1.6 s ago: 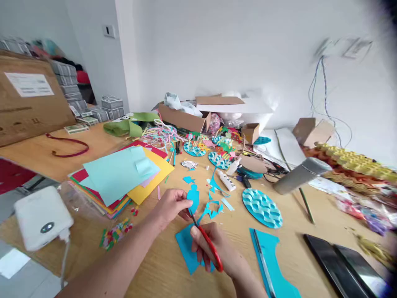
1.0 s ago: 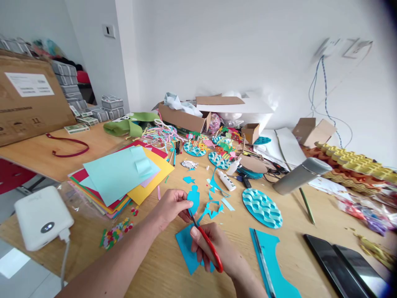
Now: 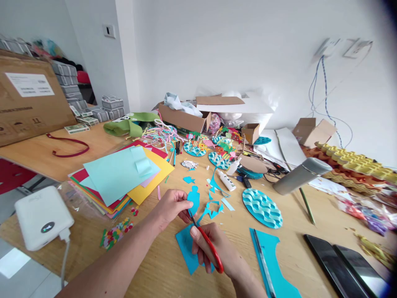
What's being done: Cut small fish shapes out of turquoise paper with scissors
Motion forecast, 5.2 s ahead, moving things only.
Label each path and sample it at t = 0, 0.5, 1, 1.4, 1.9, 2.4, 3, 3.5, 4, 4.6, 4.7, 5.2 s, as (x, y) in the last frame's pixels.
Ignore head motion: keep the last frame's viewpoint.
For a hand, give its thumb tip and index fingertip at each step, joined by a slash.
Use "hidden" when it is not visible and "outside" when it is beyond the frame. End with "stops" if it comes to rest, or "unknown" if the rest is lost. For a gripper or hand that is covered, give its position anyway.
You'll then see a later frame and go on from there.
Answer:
red-handled scissors: (205, 238) (205, 239) (205, 238) (209, 233) (217, 221) (220, 220) (226, 217) (230, 215) (228, 213) (236, 214) (240, 214) (247, 218)
turquoise paper fish: (194, 199) (193, 200) (193, 199) (188, 191) (198, 199) (196, 200) (183, 190) (203, 216) (200, 203) (192, 185) stops
left hand: (197, 204)/(191, 207) (196, 204)/(193, 208) (197, 203)/(193, 208) (193, 194)/(189, 198) (202, 203)/(196, 208) (201, 205)/(198, 208) (188, 194)/(185, 194) (202, 221)/(205, 220) (193, 200)/(190, 195) (181, 183)/(182, 178) (178, 189)/(181, 182) (182, 200)/(189, 194)
right hand: (188, 227)/(196, 255) (189, 227)/(197, 258) (188, 229)/(198, 257) (189, 224)/(196, 244) (199, 212)/(200, 220) (205, 216)/(203, 221) unknown

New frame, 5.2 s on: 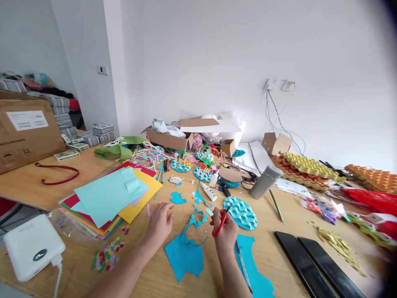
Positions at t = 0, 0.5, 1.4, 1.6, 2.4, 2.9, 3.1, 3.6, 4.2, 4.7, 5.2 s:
red-handled scissors: (221, 222) (228, 222) (205, 221) (211, 215) (208, 217) (208, 216) (207, 217) (209, 219) (207, 219) (203, 226) (201, 225)
small turquoise paper piece: (192, 254) (192, 254) (192, 254) (192, 254) (192, 253) (195, 254) (195, 255) (190, 233) (191, 229) (179, 210) (181, 213)
left hand: (170, 214)/(175, 208) (177, 215)/(181, 208) (179, 244)/(180, 237) (179, 244)/(180, 235) (190, 255)/(190, 240) (192, 265)/(200, 237) (191, 264)/(202, 241) (186, 223)/(185, 219) (191, 229)/(188, 228) (181, 212)/(176, 219) (187, 219)/(184, 222)
right hand: (215, 207)/(213, 216) (223, 205)/(221, 214) (202, 223)/(203, 224) (205, 214)/(207, 215) (201, 211)/(206, 220) (204, 211)/(208, 220) (203, 212)/(208, 222) (200, 210)/(203, 217) (194, 213)/(196, 212) (194, 213)/(190, 220) (188, 216)/(190, 226)

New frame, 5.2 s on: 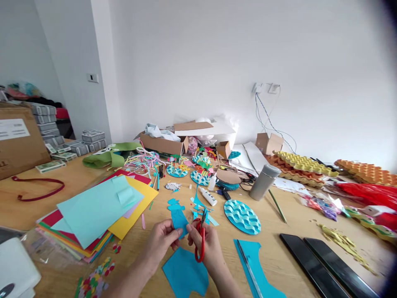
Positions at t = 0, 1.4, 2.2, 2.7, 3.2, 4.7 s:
red-handled scissors: (202, 234) (196, 241) stops
small turquoise paper piece: (179, 222) (184, 210) stops
left hand: (185, 228)/(183, 232) (187, 215)/(184, 222) stops
right hand: (187, 225)/(190, 236) (185, 224)/(185, 251) stops

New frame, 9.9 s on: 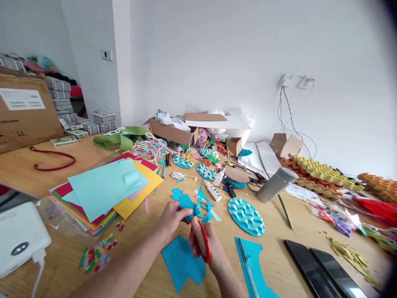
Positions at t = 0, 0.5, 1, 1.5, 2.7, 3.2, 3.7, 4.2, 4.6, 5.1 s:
left hand: (194, 210)/(189, 215) (194, 211)/(187, 216) (194, 211)/(189, 216) (194, 211)/(188, 216) (195, 210)/(188, 215) (195, 210)/(189, 216) (194, 206)/(191, 210) (192, 205)/(190, 206) (192, 208)/(189, 205) (192, 208)/(190, 209)

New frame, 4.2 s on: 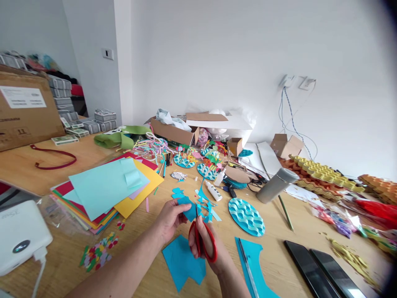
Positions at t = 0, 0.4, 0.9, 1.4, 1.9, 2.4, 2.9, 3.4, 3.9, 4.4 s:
small turquoise paper piece: (189, 208) (191, 209) (191, 213) (192, 215) stops
left hand: (193, 205)/(190, 205) (193, 208)/(190, 205) (193, 207)/(190, 209) (196, 212)/(194, 215) (195, 211)/(193, 212) (196, 214)/(194, 215) stops
right hand: (198, 214)/(190, 245) (197, 215)/(191, 246) (197, 216)/(194, 249) (199, 219)/(197, 252) stops

